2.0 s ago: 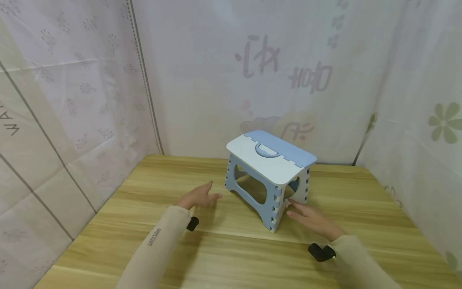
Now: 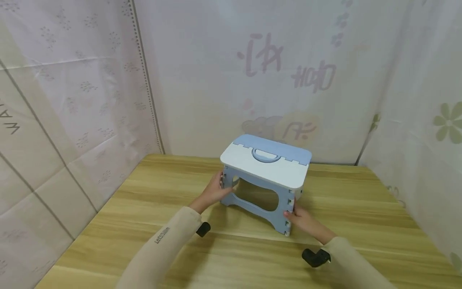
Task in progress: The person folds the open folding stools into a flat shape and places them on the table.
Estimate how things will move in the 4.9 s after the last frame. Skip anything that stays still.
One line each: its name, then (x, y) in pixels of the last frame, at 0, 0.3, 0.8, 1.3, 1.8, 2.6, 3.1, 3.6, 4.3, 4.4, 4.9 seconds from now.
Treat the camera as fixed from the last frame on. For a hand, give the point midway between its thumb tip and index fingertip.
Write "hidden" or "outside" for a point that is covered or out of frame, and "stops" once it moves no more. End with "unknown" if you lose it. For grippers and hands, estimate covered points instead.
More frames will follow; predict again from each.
left hand: (239, 179) (236, 187) (236, 196) (243, 201) (244, 205) (240, 205) stops
right hand: (292, 203) (296, 205) (301, 203) (297, 207) (295, 208) (290, 209) stops

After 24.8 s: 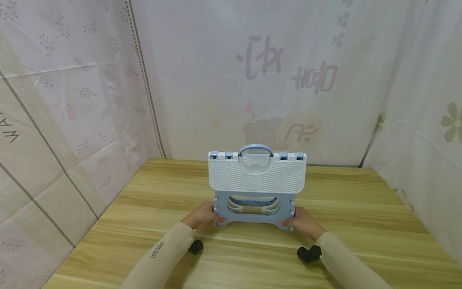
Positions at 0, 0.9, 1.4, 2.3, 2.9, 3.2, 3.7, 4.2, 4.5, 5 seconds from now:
right hand: (288, 220) (288, 218) (288, 218) (297, 218) (291, 211) stops

